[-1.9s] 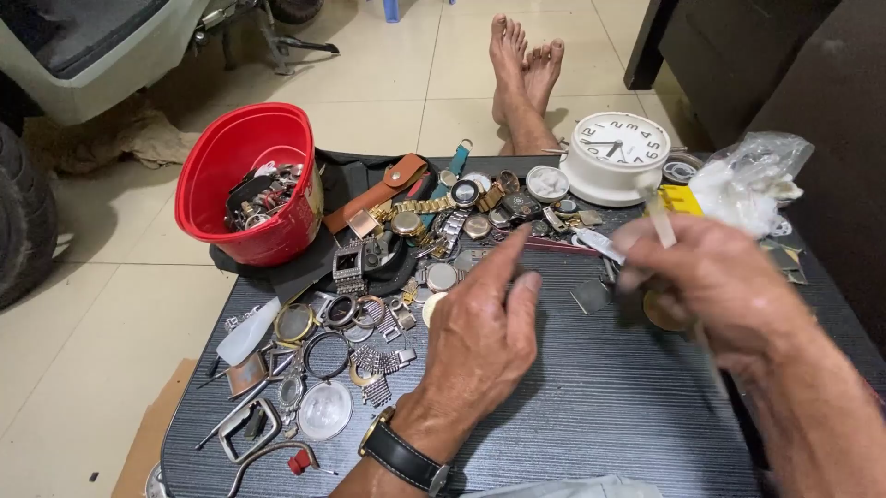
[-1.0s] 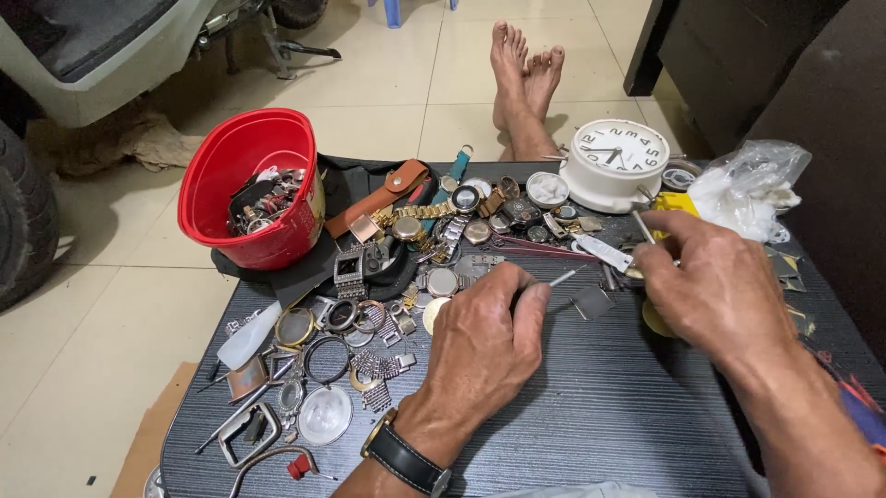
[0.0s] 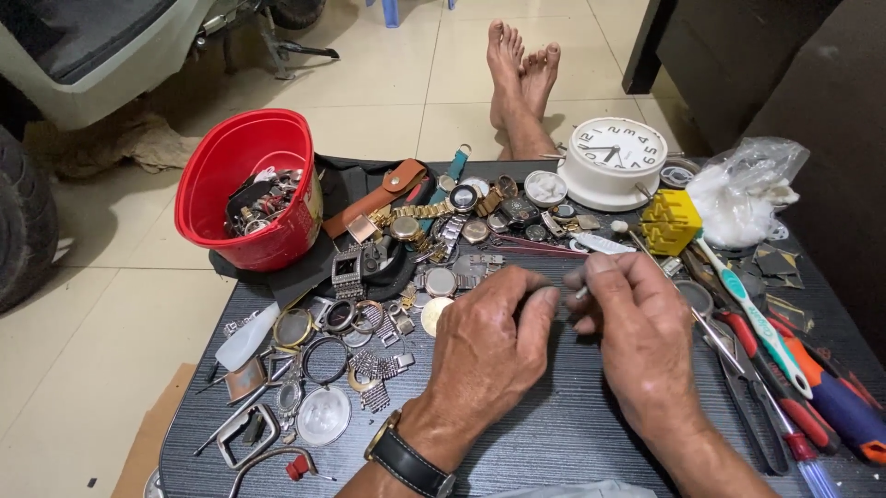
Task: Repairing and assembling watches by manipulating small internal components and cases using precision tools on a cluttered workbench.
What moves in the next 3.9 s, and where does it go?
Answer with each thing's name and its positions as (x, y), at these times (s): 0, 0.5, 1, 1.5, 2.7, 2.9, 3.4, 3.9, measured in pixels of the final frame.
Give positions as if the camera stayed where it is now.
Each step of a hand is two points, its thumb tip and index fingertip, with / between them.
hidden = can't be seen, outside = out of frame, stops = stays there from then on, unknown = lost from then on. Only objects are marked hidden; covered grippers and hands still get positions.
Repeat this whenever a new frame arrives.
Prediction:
silver watch with a metal bracelet: (461, 205) (461, 205) (461, 205) hidden hidden hidden (468, 159) (479, 89)
left hand: (545, 296)/(543, 301) (535, 290)/(536, 296) (458, 196)/(455, 188) (470, 184)/(449, 172) (476, 191)/(464, 194) (479, 193)/(465, 199) (471, 183)/(470, 175) (473, 81)/(459, 74)
right hand: (594, 270)/(578, 281) (591, 278)/(590, 296) (573, 282)/(568, 291) stops

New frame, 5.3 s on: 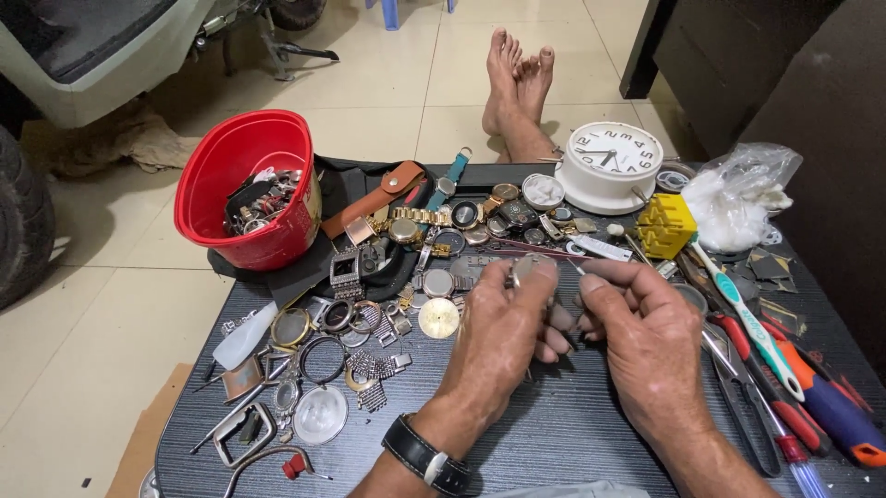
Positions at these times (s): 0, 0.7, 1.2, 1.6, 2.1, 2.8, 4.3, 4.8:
small thin metal pick: (579, 270) (565, 289) (565, 290) (566, 288) (565, 291) (568, 286) (572, 284) (576, 284)
left hand: (548, 268)/(549, 272) (528, 267)/(524, 251) (527, 260)/(528, 254) (528, 261)/(525, 249) (527, 261)/(521, 250) (531, 261)/(525, 249) (539, 268)/(534, 248) (546, 270)/(545, 249)
right hand: (588, 290)/(582, 277) (583, 303)/(571, 303) (580, 303)/(569, 302) (583, 304)/(570, 297) (581, 303)/(568, 299) (583, 300)/(573, 293) (588, 297)/(575, 302) (591, 297)/(579, 297)

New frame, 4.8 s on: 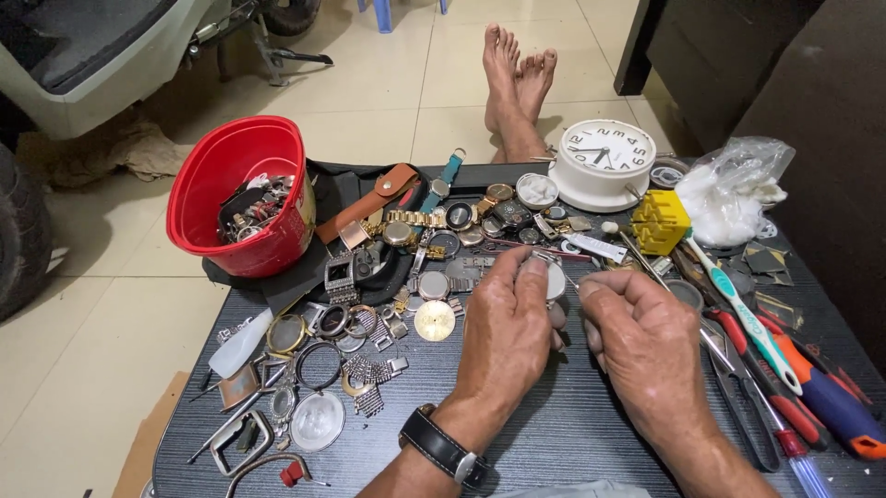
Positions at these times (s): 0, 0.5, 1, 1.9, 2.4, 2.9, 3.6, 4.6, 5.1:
silver watch with a metal bracelet: (545, 278) (546, 280) (538, 270) (538, 269) (541, 275) (545, 280) (538, 272) stops
left hand: (541, 269)/(539, 248) (540, 270)/(541, 260) (526, 259)/(527, 254) (527, 259)/(527, 253) (527, 260)/(543, 264) (536, 265)/(552, 270) (530, 259)/(528, 254) (512, 250)/(531, 267) (516, 254)/(537, 275)
right hand: (587, 295)/(575, 295) (584, 295)/(572, 298) (577, 301)/(568, 302) (577, 298)/(568, 296) (582, 294)/(573, 292) (581, 292)/(572, 293) (577, 299)/(567, 295) (553, 309)/(547, 309) (557, 303)/(552, 319)

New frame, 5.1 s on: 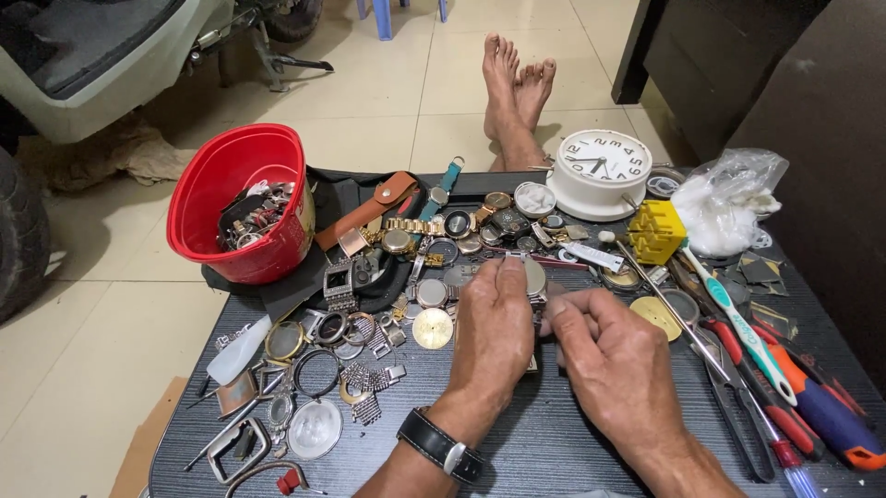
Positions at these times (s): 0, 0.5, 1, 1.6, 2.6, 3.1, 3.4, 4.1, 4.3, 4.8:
silver watch with a metal bracelet: (530, 278) (533, 282) (536, 287) (537, 289) (538, 291) (541, 295) (543, 298) (539, 293) stops
left hand: (513, 265)/(534, 287) (515, 263)/(534, 290) (523, 265)/(537, 296) (523, 266)/(541, 300) (528, 264)/(538, 301) (529, 266)/(542, 301) (531, 267)/(546, 305) (523, 261)/(543, 298) (542, 268)/(544, 279) (532, 267)/(546, 272)
right hand: (554, 314)/(549, 330) (562, 311)/(552, 318) (570, 307)/(562, 322) (569, 307)/(558, 317) (569, 301)/(560, 311) (575, 306)/(565, 318) (576, 309)/(564, 315) (574, 311)/(565, 322) (564, 309)/(556, 317) (560, 314)/(553, 324)

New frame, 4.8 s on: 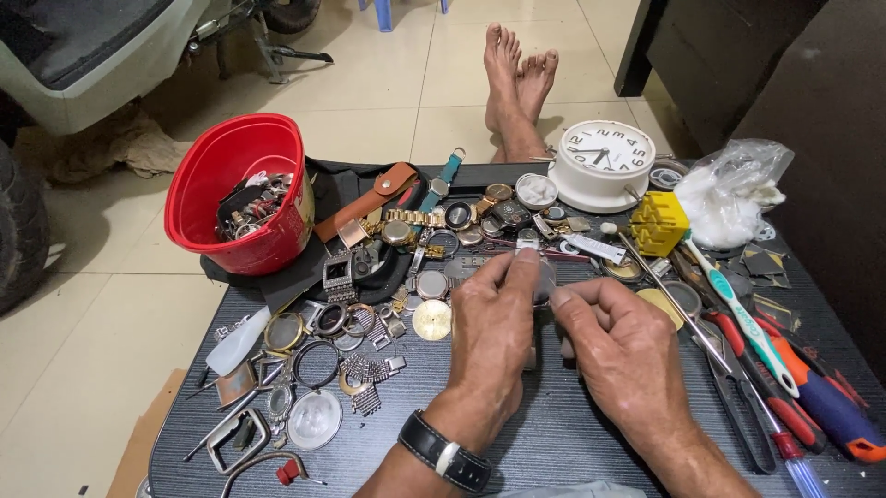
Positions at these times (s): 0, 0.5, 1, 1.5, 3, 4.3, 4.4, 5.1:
silver watch with a metal bracelet: (537, 279) (538, 282) (538, 285) (539, 287) (546, 296) (544, 299) (545, 298) (540, 292)
left hand: (532, 257)/(547, 261) (521, 275)/(502, 243) (529, 292)/(513, 255) (529, 289)/(522, 253) (536, 282)/(537, 254) (536, 281)/(536, 259) (535, 280)/(534, 259) (527, 276)/(525, 254)

